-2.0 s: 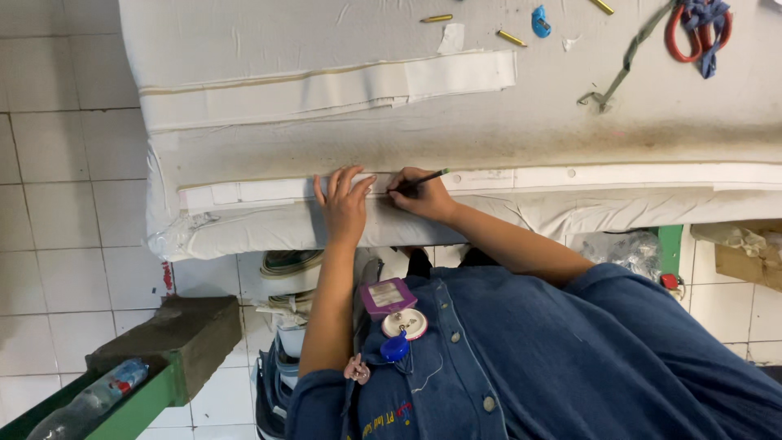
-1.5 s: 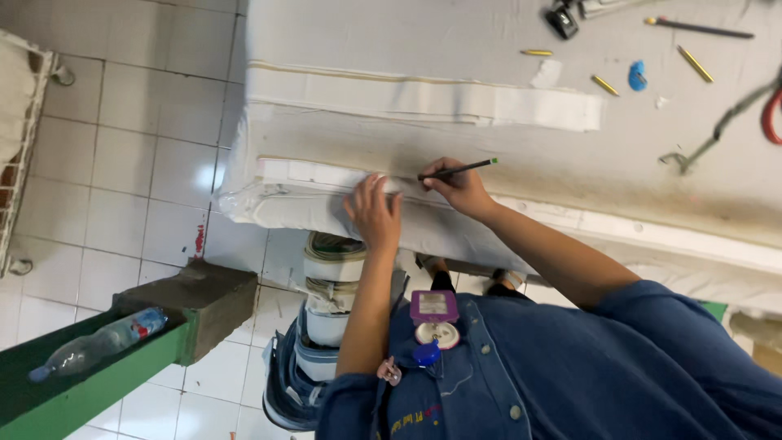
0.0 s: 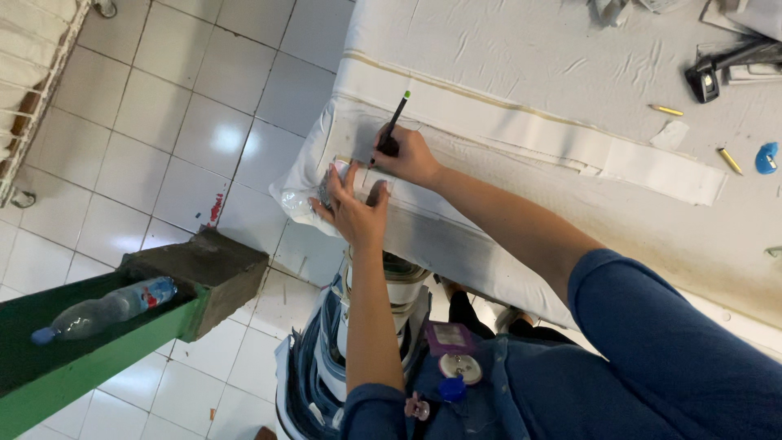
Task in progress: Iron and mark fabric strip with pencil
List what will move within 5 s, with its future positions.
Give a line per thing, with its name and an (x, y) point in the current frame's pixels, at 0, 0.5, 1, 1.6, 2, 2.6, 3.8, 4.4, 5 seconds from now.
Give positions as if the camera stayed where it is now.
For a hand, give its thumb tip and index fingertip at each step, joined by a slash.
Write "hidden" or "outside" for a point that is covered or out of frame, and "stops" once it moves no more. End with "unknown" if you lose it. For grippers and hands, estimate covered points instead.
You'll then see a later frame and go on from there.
black pencil with green end: (391, 126) (639, 108) (778, 347) outside outside outside (403, 330) (497, 231) (653, 116)
long white template strip with holes: (703, 306) (703, 306) (666, 296) (734, 304) (716, 252) (698, 198) stops
white fabric strip with beige edge: (440, 214) (440, 214) (440, 214) (440, 214) (440, 214) (700, 326) (349, 333) (396, 297) hidden
white fabric strip with beige edge: (525, 131) (525, 131) (525, 131) (525, 131) (525, 131) (525, 131) (525, 131) (525, 131) (528, 106)
left hand: (386, 191)/(336, 172) (383, 192)/(372, 178) (550, 272)/(567, 263) (545, 237)/(560, 225) (484, 210)/(527, 163) (648, 322)/(610, 258) (350, 338)/(334, 324) (316, 287)/(286, 295) (494, 126)/(490, 142)
right hand: (367, 163)/(371, 150) (589, 128)/(603, 127) (750, 345)/(758, 339) outside unknown

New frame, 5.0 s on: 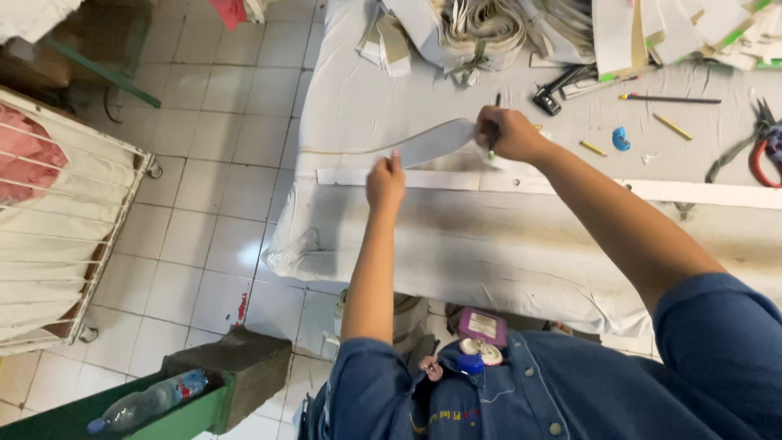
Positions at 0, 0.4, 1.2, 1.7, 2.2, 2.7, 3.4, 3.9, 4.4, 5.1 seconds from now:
black pencil with green end: (495, 126) (544, 154) outside outside (613, 187) (686, 198) outside outside outside outside
long white template strip with holes: (586, 186) (586, 186) (586, 186) (586, 186) (581, 191) (611, 211) (526, 239) (533, 254) (590, 255) (594, 260)
white fabric strip with beige edge: (428, 145) (406, 161) (615, 265) (577, 259) (554, 252) (573, 268) stops
left hand: (396, 162)/(398, 174) (238, 122)/(234, 107) (363, 225)/(361, 227) (330, 228)/(318, 226) (307, 221)/(289, 223) (441, 181)/(447, 173) (436, 213)/(390, 229) (474, 252)/(445, 244) unknown
right hand: (476, 150)/(479, 133) (520, 189)/(521, 166) outside outside (594, 209)/(595, 187) (667, 229)/(668, 222) outside outside outside outside

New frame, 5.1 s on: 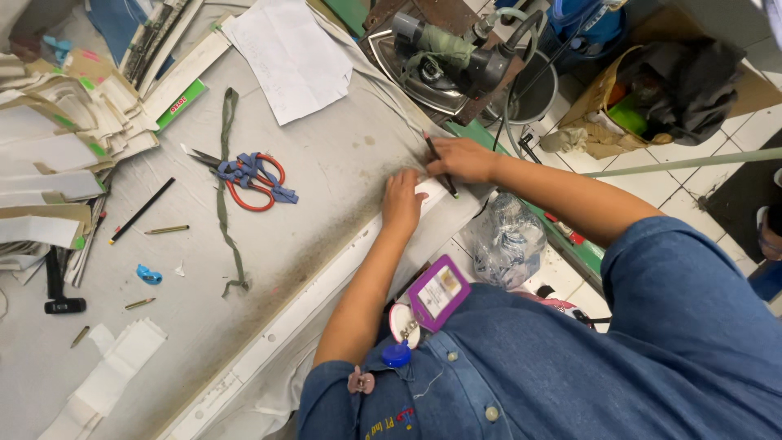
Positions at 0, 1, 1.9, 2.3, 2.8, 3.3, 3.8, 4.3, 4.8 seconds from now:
black pencil with green end: (440, 164) (452, 163) (369, 224) (370, 238) (336, 256) (307, 290) (260, 325) hidden hidden
long white template strip with holes: (252, 359) (250, 361) (250, 361) (250, 361) (250, 361) (250, 361) (250, 361) (250, 361) (205, 409)
steam iron with hose: (430, 59) (445, 180) (379, 232) (378, 243) (349, 258) (323, 284) (284, 316) stops
left hand: (426, 200)/(421, 187) (405, 236)/(398, 220) (339, 294)/(331, 283) (295, 309)/(283, 295) (313, 323)/(304, 312) (239, 370)/(220, 364) (239, 371)/(242, 370) (200, 438)/outside outside
right hand: (433, 180)/(433, 178) (431, 196)/(438, 172) (366, 261)/(366, 232) (358, 271)/(360, 244) (332, 296)/(332, 266) (308, 328)/(304, 294) (265, 356)/(266, 331) unknown

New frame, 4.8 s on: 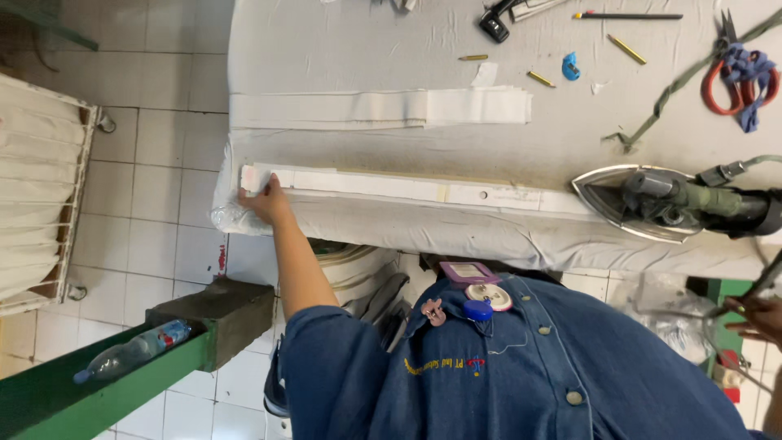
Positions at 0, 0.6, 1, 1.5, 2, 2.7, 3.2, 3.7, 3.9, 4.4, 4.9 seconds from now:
black pencil with green end: hidden (694, 200) (682, 189) (655, 196) (594, 193) (650, 184) (662, 190) (579, 190) (579, 191) (493, 186) (456, 178)
long white template strip with holes: (550, 202) (578, 198) (578, 198) (578, 198) (578, 198) (542, 198) (547, 195) stops
steam iron with hose: (666, 202) (655, 201) (658, 204) (644, 208) (598, 202) (623, 197) (641, 201) (584, 203) (585, 201) (506, 194) (459, 187)
left hand: (272, 186)/(242, 197) (417, 195)/(422, 192) (441, 211)/(444, 204) (542, 207)/(545, 203) (485, 218)/(490, 201) (243, 178)/(236, 187) (502, 201)/(505, 174) (417, 198)/(420, 198) (417, 194)/(417, 181) (378, 190)/(378, 192) (380, 193)/(378, 199)

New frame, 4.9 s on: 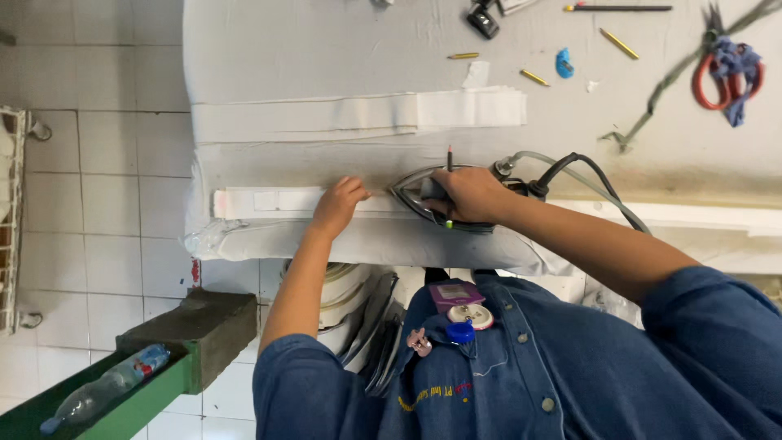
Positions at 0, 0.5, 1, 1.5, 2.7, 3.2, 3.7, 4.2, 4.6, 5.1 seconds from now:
black pencil with green end: (450, 187) (331, 187) (316, 187) (245, 176) (656, 203) outside outside (755, 218) (635, 216) (561, 201)
steam iron with hose: (455, 198) (356, 198) (342, 195) (278, 194) (609, 224) outside outside stops
left hand: (365, 203)/(363, 209) (283, 214)/(280, 209) (269, 204)/(268, 195) (216, 218)/(224, 213) (370, 211)/(354, 195) unknown
right hand: (431, 217)/(440, 193) (313, 209)/(329, 190) (306, 211)/(316, 187) (232, 205)/(246, 184) (631, 191)/(633, 207) outside outside (717, 226)/(726, 209) (613, 223)/(613, 212) (546, 219)/(542, 206)

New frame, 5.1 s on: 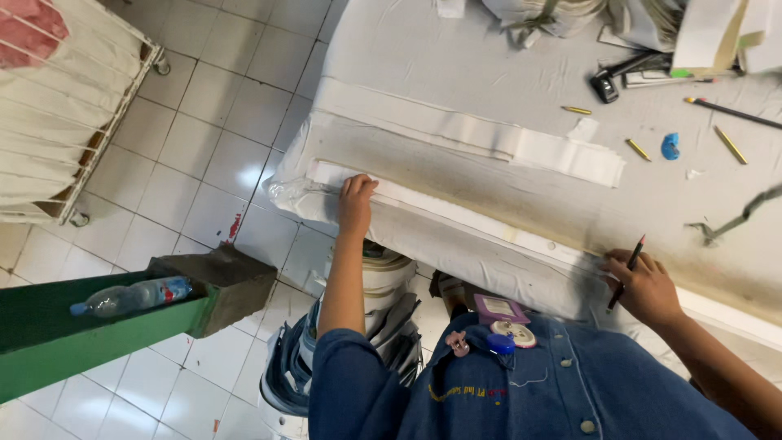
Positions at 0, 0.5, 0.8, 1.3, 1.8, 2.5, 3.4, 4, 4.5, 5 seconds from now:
black pencil with green end: (626, 274) (371, 205) (366, 200) (534, 258) (672, 313) outside outside outside outside outside
left hand: (372, 196)/(377, 188) (337, 182)/(337, 164) (330, 187)/(326, 163) (358, 206)/(354, 187) (515, 278)/(516, 251) outside outside outside outside outside
right hand: (605, 286)/(604, 272) (356, 207)/(354, 199) (351, 200)/(350, 194) (514, 261)/(511, 255) (655, 316)/(633, 304) outside outside outside outside outside

